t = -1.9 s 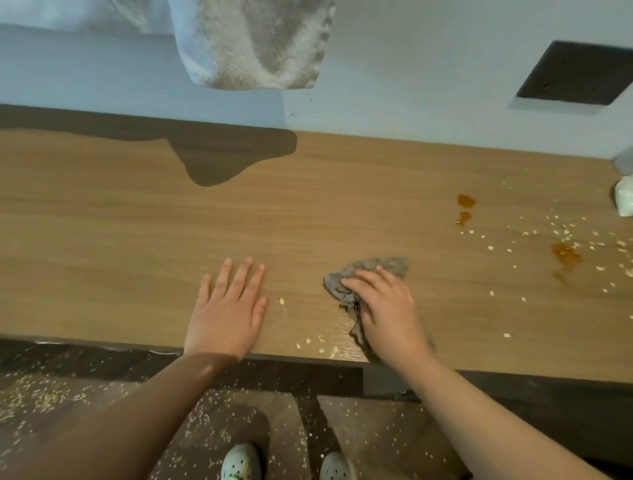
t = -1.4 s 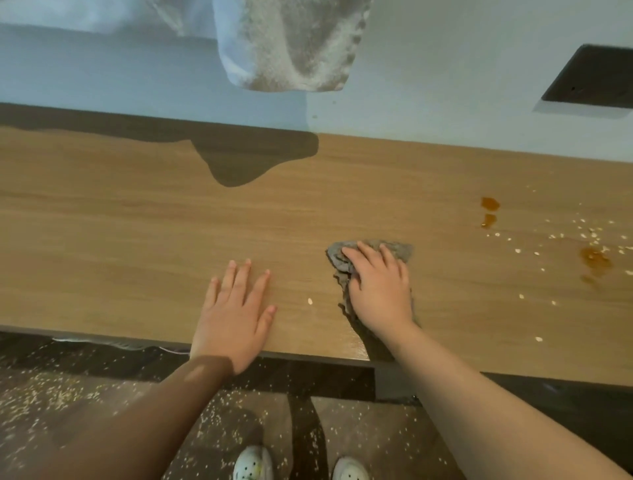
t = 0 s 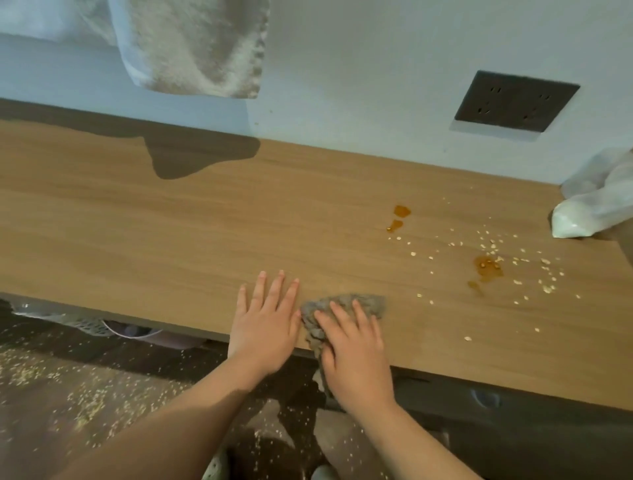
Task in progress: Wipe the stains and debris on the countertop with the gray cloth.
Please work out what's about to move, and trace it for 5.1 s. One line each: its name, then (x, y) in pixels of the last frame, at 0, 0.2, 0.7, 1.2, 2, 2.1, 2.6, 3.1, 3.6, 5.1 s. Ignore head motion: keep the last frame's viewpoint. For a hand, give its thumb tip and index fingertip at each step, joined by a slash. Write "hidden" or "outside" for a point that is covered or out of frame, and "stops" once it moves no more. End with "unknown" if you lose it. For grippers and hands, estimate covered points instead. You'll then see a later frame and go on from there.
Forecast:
gray cloth: (341, 327) (385, 316) (394, 262) (354, 218) (339, 170) (390, 172) (339, 176) (349, 210) (366, 241) (449, 326)
left hand: (301, 302)/(297, 267) (300, 301)/(295, 267) (287, 250)/(287, 226) (277, 231)/(280, 208) (277, 241)/(271, 225) (278, 241)/(272, 224) (278, 239)/(272, 221) (278, 231)/(274, 208) (279, 234)/(275, 209) (379, 295)/(370, 266)
right hand: (323, 333)/(316, 299) (373, 312)/(367, 279) (375, 260)/(379, 234) (336, 222)/(337, 204) (329, 164)/(329, 151) (378, 167)/(386, 157) (325, 173)/(326, 160) (337, 216)/(337, 196) (354, 243)/(356, 218) (453, 353)/(433, 320)

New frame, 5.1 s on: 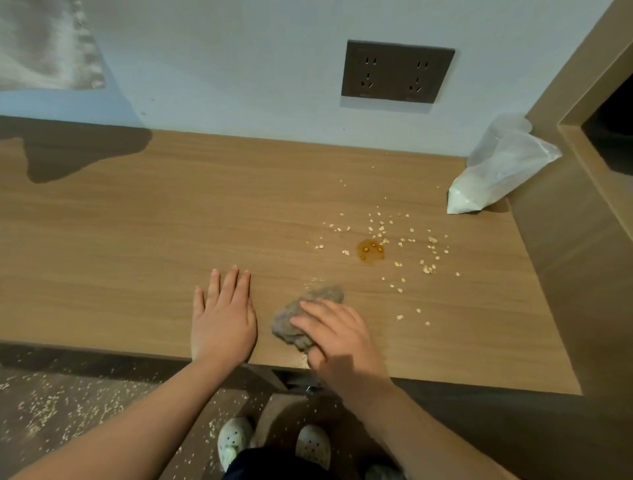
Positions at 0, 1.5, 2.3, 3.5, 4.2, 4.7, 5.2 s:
gray cloth: (309, 319) (475, 257) (464, 226) (398, 203) (397, 173) (364, 193) (384, 226)
left hand: (247, 291)/(243, 261) (274, 233)/(261, 214) (276, 228)/(262, 205) (282, 215)/(272, 193) (284, 205)/(275, 183) (286, 207)/(276, 186) (291, 216)/(286, 193)
right hand: (311, 345)/(291, 314) (478, 251)/(484, 230) (465, 217)/(477, 194) (395, 195)/(391, 180) (397, 161)/(394, 146) (364, 183)/(348, 172) (386, 214)/(369, 203)

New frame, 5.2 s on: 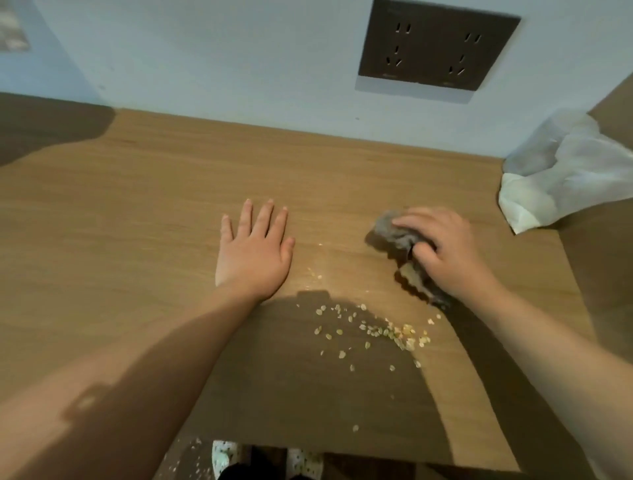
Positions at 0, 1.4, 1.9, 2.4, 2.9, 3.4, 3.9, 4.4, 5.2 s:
gray cloth: (408, 251) (353, 378) (319, 327) (319, 243) (312, 262) (272, 352) (247, 409) (123, 443) (224, 431)
left hand: (289, 232)/(283, 200) (246, 332)/(251, 285) (224, 317)/(225, 272) (222, 313)/(222, 270) (221, 311)/(219, 275) (188, 365)/(203, 303) (118, 384)/(157, 316) (79, 387)/(141, 320) (148, 366)/(174, 325)
right hand: (411, 237)/(388, 220) (366, 381)/(341, 339) (327, 326)/(301, 293) (324, 241)/(313, 207) (311, 259)/(294, 231) (269, 359)/(250, 328) (247, 402)/(240, 356) (114, 453)/(109, 408) (224, 432)/(217, 383)

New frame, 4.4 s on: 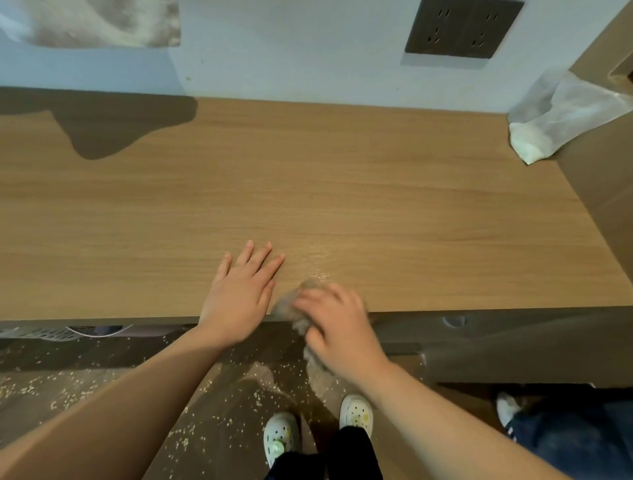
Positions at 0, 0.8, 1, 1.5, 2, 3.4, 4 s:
gray cloth: (307, 317) (371, 303) (466, 274) (597, 268) (552, 250) (448, 251) (376, 260)
left hand: (275, 278)/(282, 245) (305, 269)/(305, 248) (364, 263)/(359, 235) (439, 262)/(416, 229) (440, 262)/(414, 231) (382, 236)/(369, 216) (266, 268)/(256, 236)
right hand: (306, 320)/(286, 299) (372, 302)/(356, 274) (472, 267)/(464, 242) (591, 270)/(602, 247) (547, 244)/(550, 217) (441, 252)/(423, 224) (361, 257)/(368, 223)

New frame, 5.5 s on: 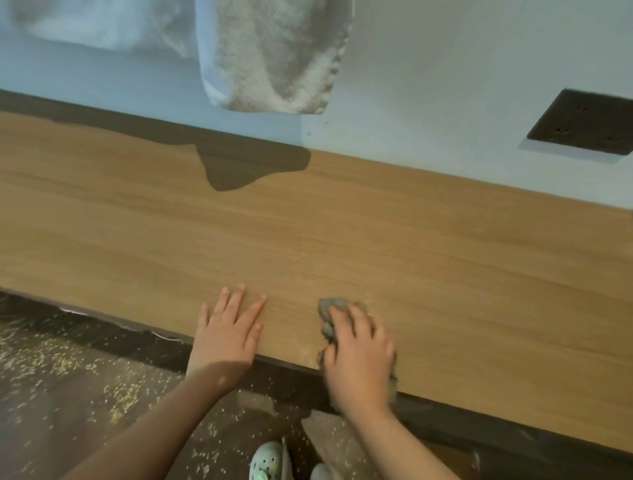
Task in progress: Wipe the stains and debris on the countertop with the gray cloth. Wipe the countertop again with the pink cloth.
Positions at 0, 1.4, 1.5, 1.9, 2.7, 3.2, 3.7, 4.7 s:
gray cloth: (344, 332) outside outside outside outside outside outside outside
left hand: (259, 310)/(262, 281) outside outside outside outside outside outside outside
right hand: (327, 335)/(332, 294) outside outside outside outside outside outside outside

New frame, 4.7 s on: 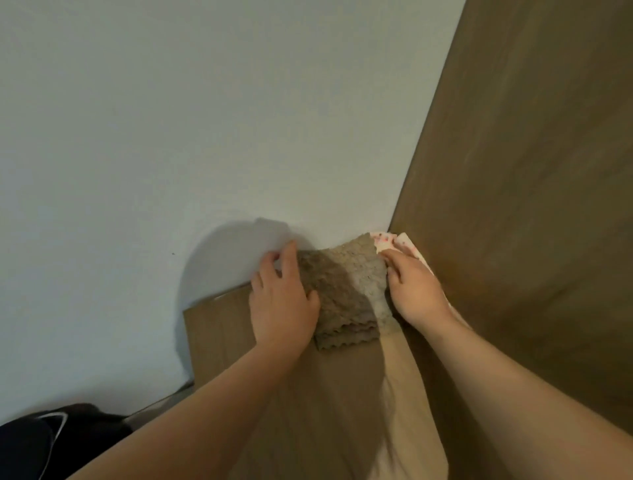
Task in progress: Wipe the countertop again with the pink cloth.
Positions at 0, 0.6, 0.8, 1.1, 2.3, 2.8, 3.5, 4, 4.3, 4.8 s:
gray cloth: (344, 292) (389, 272) stops
pink patterned cloth: (408, 259) (471, 411) (458, 394) (350, 436) outside (421, 384) outside outside outside outside
left hand: (309, 282)/(290, 240) (400, 279)/(389, 250) (376, 284)/(373, 250) (276, 353)/(264, 300) (257, 376)/(267, 334) (284, 406)/(281, 343) (297, 406)/(295, 350) outside/(318, 471) outside/(336, 452) outside
right hand: (389, 262)/(378, 247) (459, 423)/(455, 410) (436, 382)/(438, 377) (308, 430)/(321, 379) outside/(285, 461) (389, 366)/(405, 321) outside outside outside outside

